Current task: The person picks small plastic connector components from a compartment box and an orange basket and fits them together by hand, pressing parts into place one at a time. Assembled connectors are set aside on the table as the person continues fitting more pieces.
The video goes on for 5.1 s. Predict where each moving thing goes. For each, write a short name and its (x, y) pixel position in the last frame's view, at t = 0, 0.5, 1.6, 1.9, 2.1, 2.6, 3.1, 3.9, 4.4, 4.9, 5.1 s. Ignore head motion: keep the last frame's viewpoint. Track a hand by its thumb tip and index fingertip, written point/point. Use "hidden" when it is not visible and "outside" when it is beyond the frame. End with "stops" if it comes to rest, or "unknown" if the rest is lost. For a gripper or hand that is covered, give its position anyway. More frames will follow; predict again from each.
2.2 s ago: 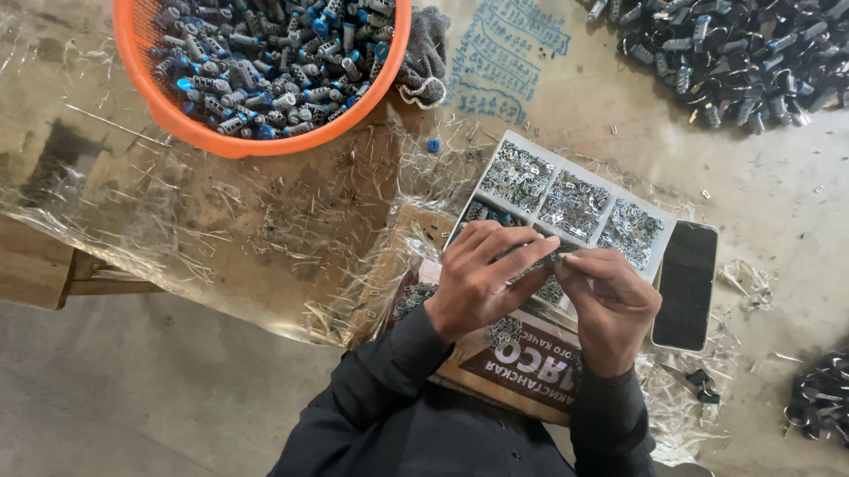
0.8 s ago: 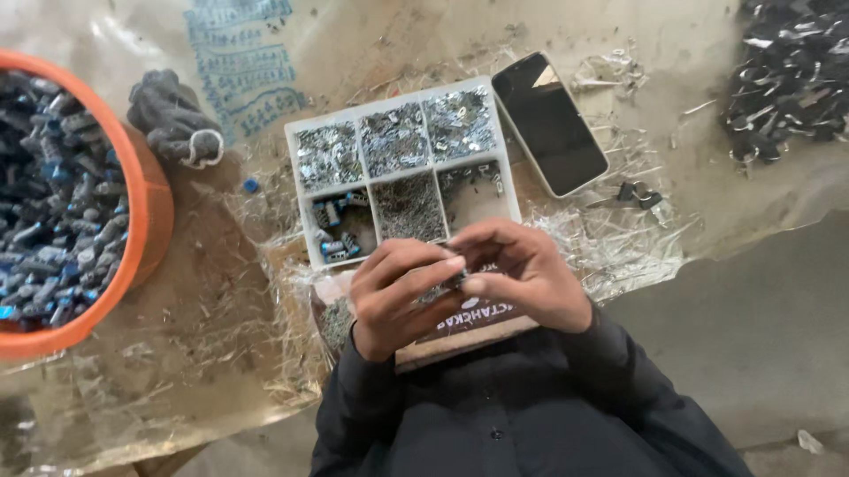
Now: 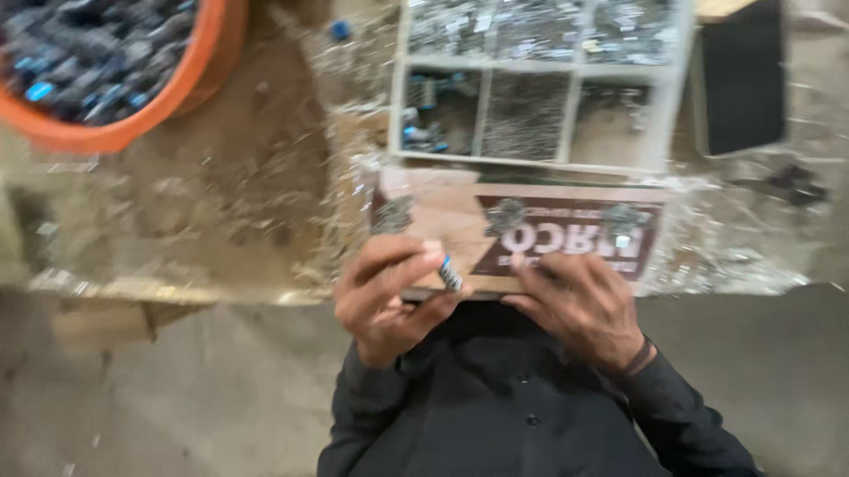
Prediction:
grey cylindrical connector with blue cap: (450, 274) (535, 299) (552, 291) (543, 289) (543, 285) (374, 270) (383, 275) (496, 297) (528, 299) (533, 303) (537, 300)
left hand: (461, 288)/(433, 256) (536, 311)/(537, 280) (541, 312)/(545, 274) (542, 308)/(546, 274) (541, 307)/(548, 276) (387, 285)/(355, 258) (399, 286)/(362, 262) (501, 317)/(487, 275) (524, 316)/(520, 277) (526, 314)/(527, 279) (529, 312)/(532, 282)
right hand: (516, 298)/(523, 263) (567, 314)/(573, 302) (564, 290)/(574, 283) (553, 300)/(560, 293) (550, 300)/(555, 286) (457, 306)/(453, 278) (456, 296)/(454, 251) (538, 317)/(540, 309) (569, 290)/(572, 279) (545, 291)/(552, 284) (552, 306)/(555, 284)

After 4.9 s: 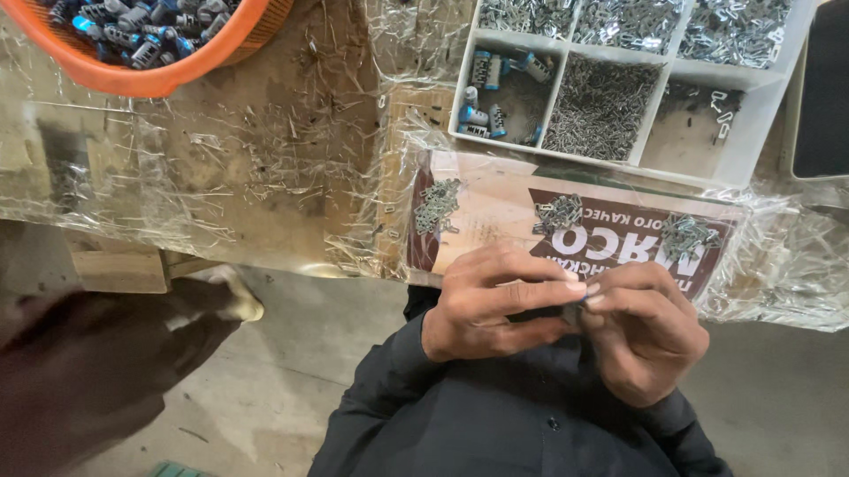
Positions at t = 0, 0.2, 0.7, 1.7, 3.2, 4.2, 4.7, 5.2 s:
grey cylindrical connector with blue cap: (573, 313) (576, 309) (538, 275) (576, 300) (591, 313) (582, 303) (577, 302) (387, 277)
left hand: (563, 323)/(575, 288) (567, 320)/(580, 291) (539, 290)/(532, 253) (572, 314)/(579, 273) (588, 332)/(598, 294) (577, 322)/(582, 282) (566, 317)/(573, 284) (409, 291)/(368, 262)
right hand: (585, 301)/(595, 294) (589, 317)/(596, 294) (560, 295)/(587, 243) (584, 295)/(607, 296) (603, 331)/(597, 315) (602, 309)/(612, 300) (588, 307)/(591, 292) (480, 285)/(473, 237)

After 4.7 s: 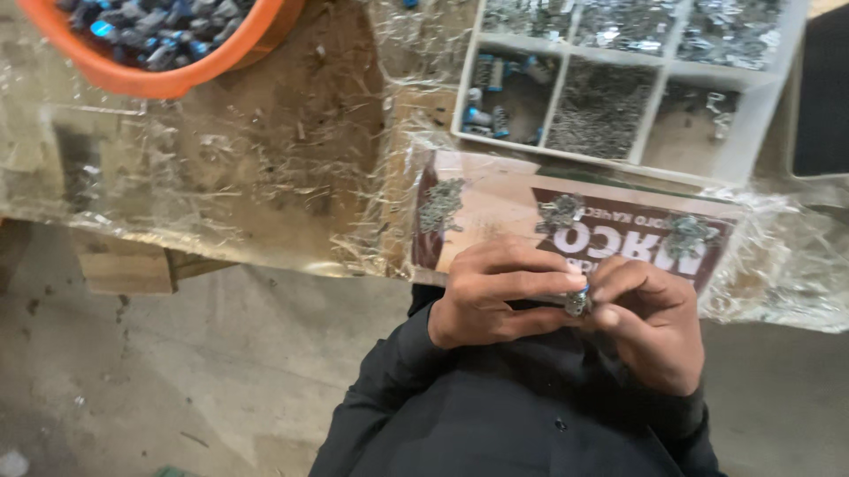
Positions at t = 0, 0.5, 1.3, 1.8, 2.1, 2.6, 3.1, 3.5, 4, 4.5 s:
grey cylindrical connector with blue cap: (578, 299) (392, 273) (534, 299) (553, 312) (551, 313) (398, 268) (525, 283) (559, 284) (562, 275) (605, 252)
left hand: (567, 314)/(573, 280) (413, 288)/(373, 259) (533, 315)/(524, 278) (547, 321)/(542, 288) (540, 324)/(539, 293) (420, 282)/(380, 253) (529, 300)/(515, 260) (554, 301)/(551, 262) (556, 290)/(553, 256) (583, 269)/(606, 250)
right hand: (589, 305)/(592, 289) (483, 284)/(476, 237) (560, 306)/(573, 296) (563, 307)/(577, 300) (567, 324)/(567, 292) (469, 283)/(466, 225) (584, 274)/(593, 261) (572, 285)/(588, 282) (578, 291)/(577, 272) (661, 290)/(668, 260)

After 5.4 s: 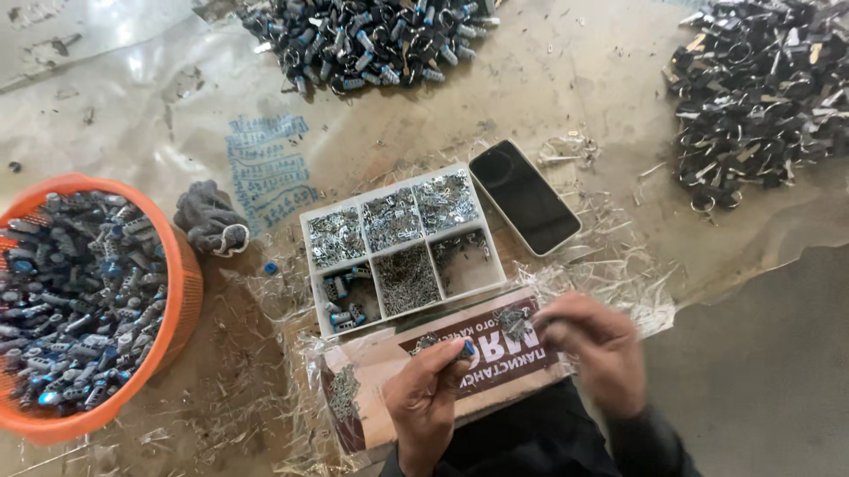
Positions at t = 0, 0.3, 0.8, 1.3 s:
grey cylindrical connector with blue cap: (466, 351) (456, 348) (440, 354) (446, 373)
black-headed keys on a ring: (554, 331) (495, 332) (465, 344) (467, 360)
left hand: (463, 365)/(458, 344) (456, 361)/(450, 341) (441, 363)/(429, 351) (446, 383)/(427, 370)
right hand: (551, 332)/(545, 318) (500, 340)/(496, 325) (457, 359)/(451, 340) (476, 367)/(465, 358)

